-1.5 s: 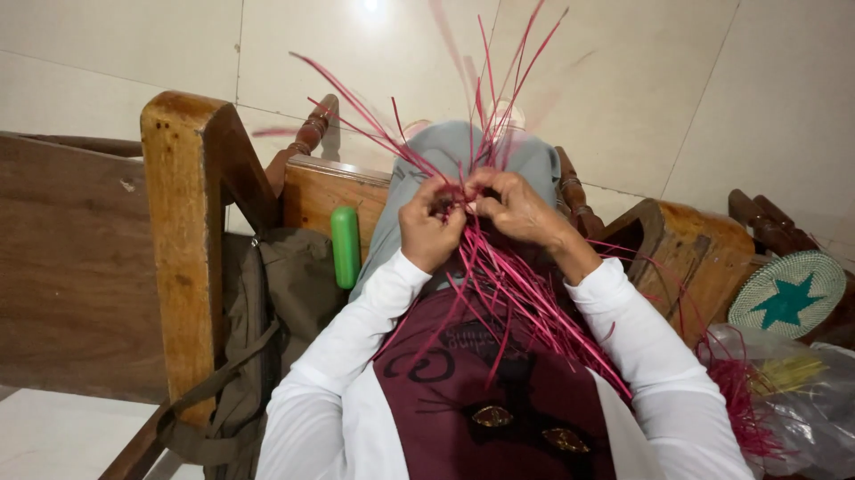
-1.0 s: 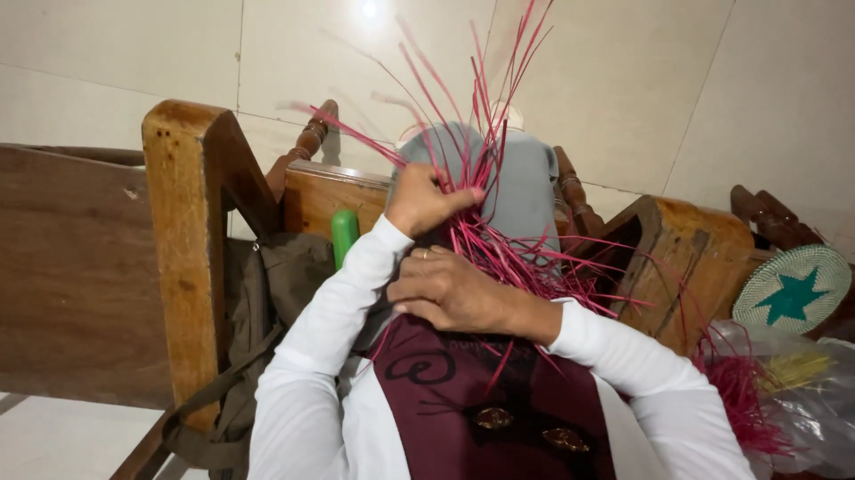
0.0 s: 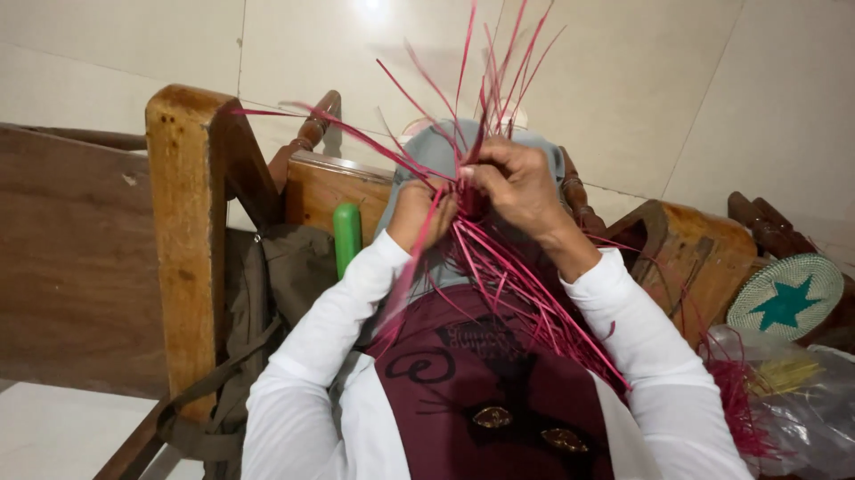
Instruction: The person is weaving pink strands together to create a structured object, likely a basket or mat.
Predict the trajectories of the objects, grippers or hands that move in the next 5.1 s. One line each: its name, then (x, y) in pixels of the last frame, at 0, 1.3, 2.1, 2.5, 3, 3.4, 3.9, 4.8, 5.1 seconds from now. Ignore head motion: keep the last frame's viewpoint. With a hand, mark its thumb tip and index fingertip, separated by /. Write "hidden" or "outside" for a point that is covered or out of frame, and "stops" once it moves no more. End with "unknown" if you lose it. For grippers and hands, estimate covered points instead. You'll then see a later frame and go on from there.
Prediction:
left hand: (460, 193)/(457, 201) (461, 191)/(469, 196) (457, 198)/(458, 200) (464, 197)/(475, 191) (461, 193)/(459, 201) (439, 192)/(446, 197) (440, 206)/(449, 205) (444, 204)/(451, 201) (450, 206)/(449, 202)
right hand: (464, 169)/(461, 167) (476, 201)/(475, 221) (491, 157)/(480, 172) (468, 199)/(469, 179) (485, 276)/(481, 280) (467, 218)/(470, 213) (462, 217)/(459, 212) (454, 222)/(449, 226) (450, 152)/(446, 154)

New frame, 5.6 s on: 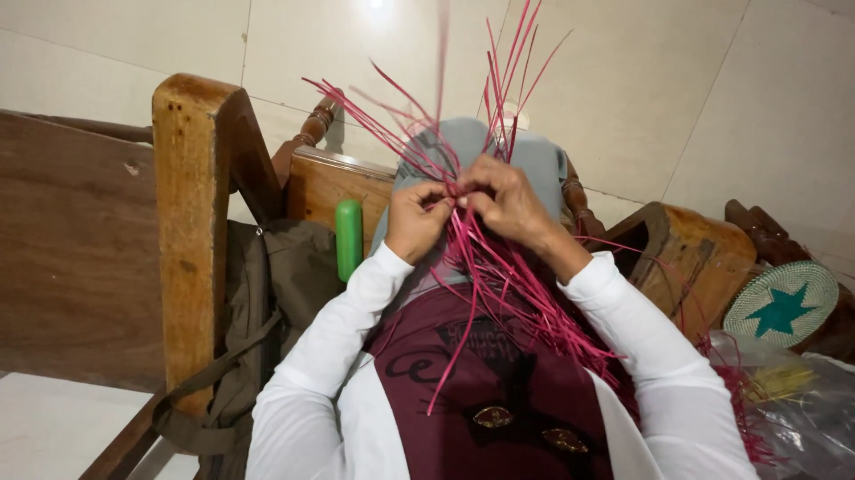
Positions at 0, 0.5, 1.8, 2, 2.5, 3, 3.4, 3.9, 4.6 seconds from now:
left hand: (452, 198)/(453, 191) (456, 204)/(454, 204) (460, 202)/(455, 205) (460, 198)/(456, 201) (451, 176)/(443, 207) (470, 203)/(465, 208) stops
right hand: (460, 198)/(458, 192) (449, 169)/(458, 176) (463, 173)/(461, 176) (474, 109)/(472, 120) (479, 202)/(474, 191) (470, 213)/(467, 208) (453, 191)/(450, 184) (454, 155)/(462, 166) (454, 247)/(473, 241)

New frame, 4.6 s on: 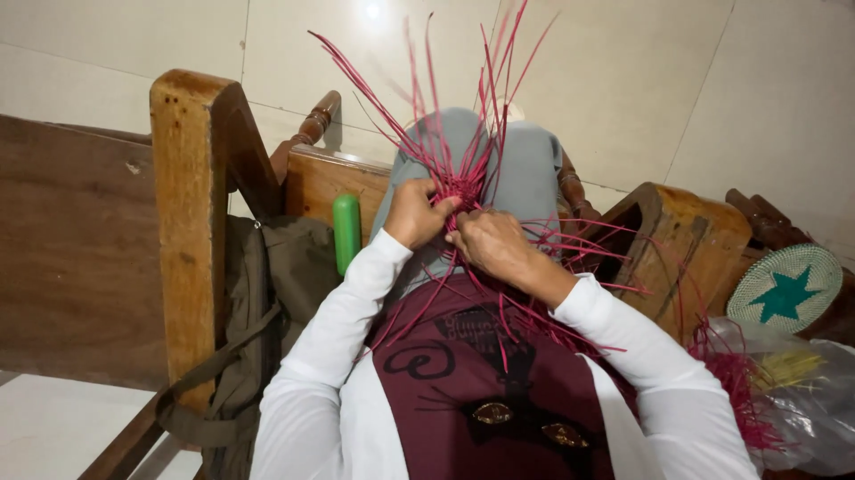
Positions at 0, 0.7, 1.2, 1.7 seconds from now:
pink woven piece with long loose strands: (458, 199) (458, 198) (478, 208) (484, 220)
left hand: (459, 197)/(453, 196) (455, 191)/(447, 196) (467, 199)/(438, 187) (545, 335)/(535, 329)
right hand: (449, 236)/(468, 230) (538, 225)/(538, 210) (638, 298)/(635, 284) (618, 354)/(615, 354)

